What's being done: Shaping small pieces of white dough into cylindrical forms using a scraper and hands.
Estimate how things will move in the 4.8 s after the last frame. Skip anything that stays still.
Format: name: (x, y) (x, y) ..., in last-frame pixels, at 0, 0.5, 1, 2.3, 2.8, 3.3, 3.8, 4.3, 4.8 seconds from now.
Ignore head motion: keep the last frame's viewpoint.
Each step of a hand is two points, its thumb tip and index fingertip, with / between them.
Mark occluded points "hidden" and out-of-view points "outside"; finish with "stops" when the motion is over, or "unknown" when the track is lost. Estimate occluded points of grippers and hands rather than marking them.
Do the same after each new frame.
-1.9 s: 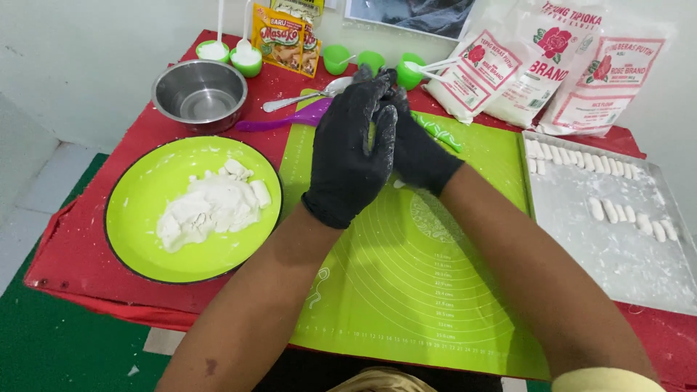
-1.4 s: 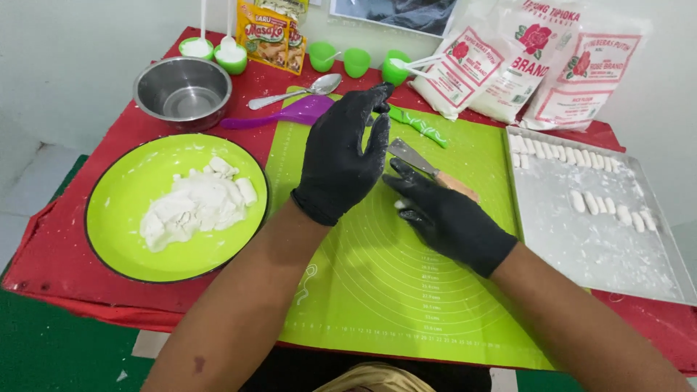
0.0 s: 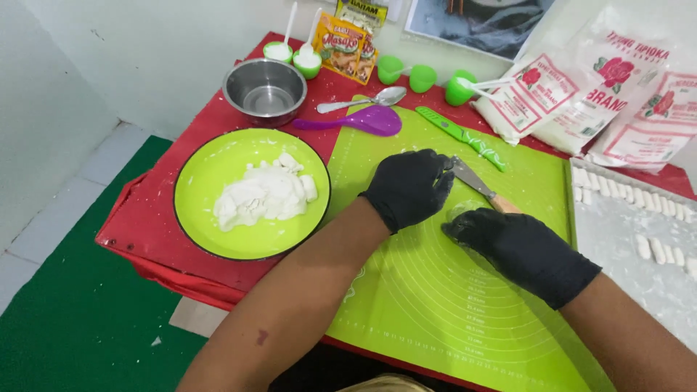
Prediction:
small white dough piece: hidden (379, 87) (270, 96) hidden hidden hidden hidden hidden hidden
left hand: (451, 172)/(450, 164) (451, 186)/(441, 177) (459, 182)/(446, 176) (461, 183)/(446, 183) (421, 109)/(453, 107) (406, 128)/(425, 104) (424, 146)/(433, 120) (436, 140)/(466, 126) (439, 141)/(469, 130)
right hand: (457, 233)/(449, 230) (343, 100)/(336, 72) (289, 86)/(268, 85) (339, 47)/(335, 50) (430, 168)/(425, 137) (433, 203)/(434, 150) (464, 154)/(470, 112) (451, 165)/(473, 114) (477, 136)/(468, 103)

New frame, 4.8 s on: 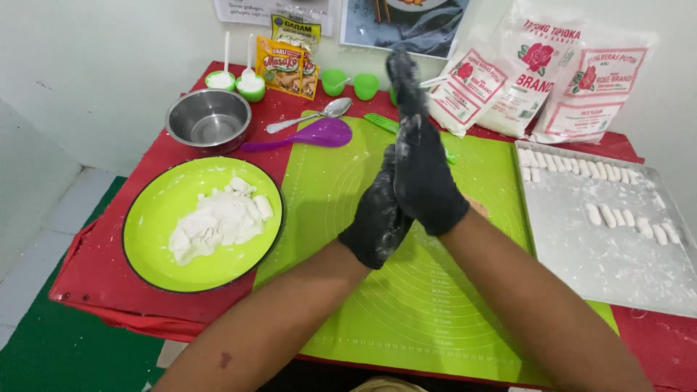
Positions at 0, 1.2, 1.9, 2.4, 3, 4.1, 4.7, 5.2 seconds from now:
small white dough piece: hidden (449, 165) (438, 164) (436, 164) (434, 164) hidden (444, 170) (464, 149)
left hand: (378, 145)/(404, 131) (438, 178)/(441, 155) (436, 173)/(433, 151) (435, 171)/(434, 155) (439, 171)/(433, 151) (436, 177)/(434, 154) (431, 168)/(435, 147) (423, 167)/(437, 157)
right hand: (412, 135)/(399, 106) (437, 169)/(452, 147) (447, 170)/(454, 162) (444, 176)/(448, 168) (443, 175)/(456, 165) (432, 182)/(442, 162) (442, 174)/(450, 163) (469, 157)/(460, 142)

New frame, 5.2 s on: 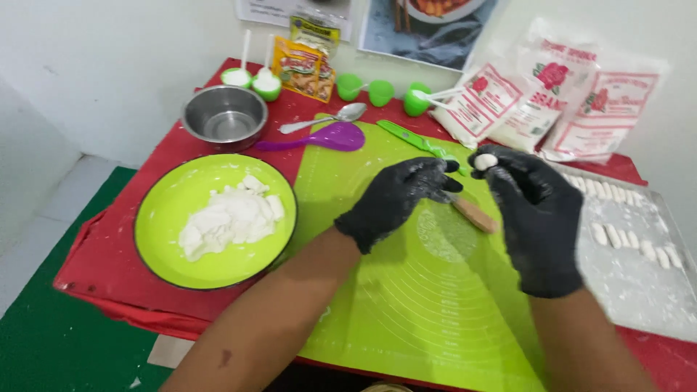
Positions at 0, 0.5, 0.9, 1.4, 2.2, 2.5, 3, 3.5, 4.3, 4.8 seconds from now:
small white dough piece: (485, 162) (264, 109) (245, 126) (241, 123) hidden hidden (372, 208) hidden hidden hidden
left hand: (441, 177)/(455, 168) (411, 172)/(418, 180) (380, 176)/(386, 177) (391, 186)/(397, 182) (391, 150)/(412, 144) (369, 131)/(399, 121) (334, 136)/(354, 114) (378, 148)/(405, 135) (349, 136)/(379, 112) (371, 145)/(397, 135)
right hand: (490, 171)/(482, 156) (267, 110)/(261, 103) (246, 128)/(241, 118) (239, 124)/(239, 112) (408, 118)/(406, 125) (393, 193)/(380, 162) (363, 220)/(363, 189) (376, 186)/(374, 143) (376, 218)/(379, 188) (399, 160)/(414, 114)

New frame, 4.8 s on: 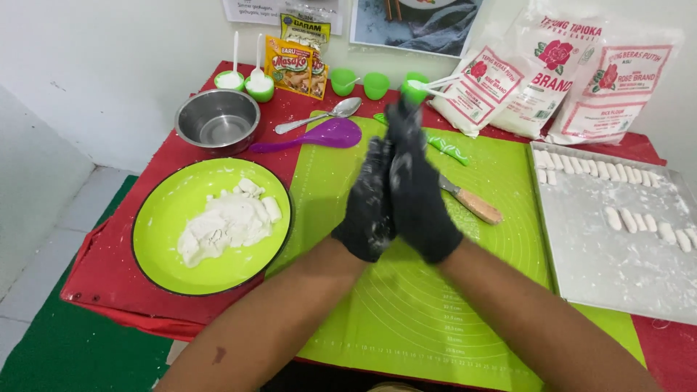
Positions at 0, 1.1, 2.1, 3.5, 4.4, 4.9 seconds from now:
small white dough piece: hidden (432, 190) hidden hidden (441, 242) (441, 242)
left hand: (368, 137)/(395, 125) (386, 138)/(409, 119) (390, 116)/(397, 73) (395, 221)/(400, 191) (393, 220)/(395, 182) (385, 151)/(375, 116)
right hand: (395, 151)/(408, 101) (425, 195)/(425, 174) (417, 218)/(407, 206) (426, 225)/(415, 209) (462, 269)/(451, 226) (366, 185)/(359, 149)

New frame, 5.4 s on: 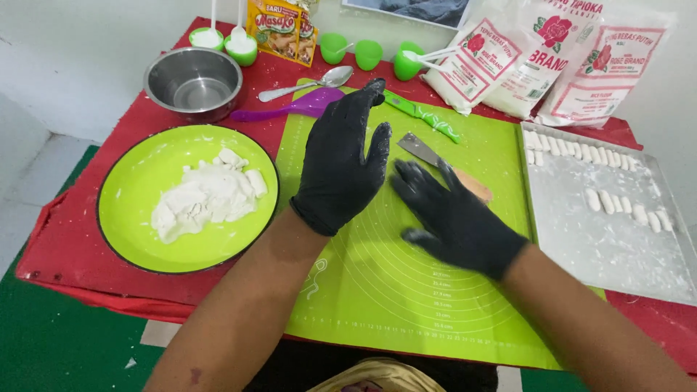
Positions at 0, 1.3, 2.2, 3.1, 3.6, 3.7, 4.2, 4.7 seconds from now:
left hand: (388, 125)/(384, 88) (369, 110)/(370, 68) (379, 115)/(381, 77) (378, 115)/(381, 75) (383, 116)/(387, 81) stops
right hand: (402, 236)/(392, 178) (379, 163)/(372, 115) (358, 192)/(348, 150) (459, 266)/(445, 218) (429, 225)/(433, 199) (429, 222)/(432, 205) (435, 222)/(430, 207) (433, 223)/(436, 193)

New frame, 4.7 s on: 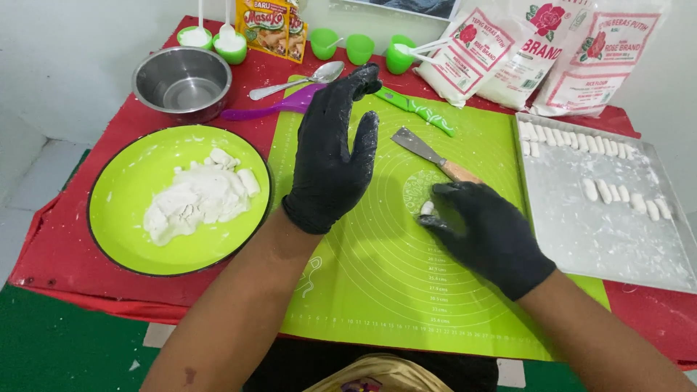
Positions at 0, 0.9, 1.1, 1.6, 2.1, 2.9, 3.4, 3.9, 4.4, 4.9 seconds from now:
small white dough piece: (427, 207) (422, 201) (422, 200) hidden hidden hidden (420, 198) (427, 176) (431, 164) hidden
left hand: (373, 113)/(374, 76) (374, 115)/(376, 77) (374, 114)/(376, 77) (378, 117)/(380, 84) (381, 121)/(386, 88) (390, 138)/(394, 109) (393, 144)/(394, 117) (405, 158)/(408, 135) (426, 174)/(423, 156) (434, 188)/(427, 170)
right hand: (425, 219)/(428, 188) (428, 203)/(419, 188) (433, 204)/(418, 187) (423, 211)/(413, 205) (428, 212)/(411, 208) (422, 209)/(411, 198) (424, 203)/(414, 192) (426, 185)/(422, 167) (435, 170)/(441, 157) (432, 186)/(434, 165)

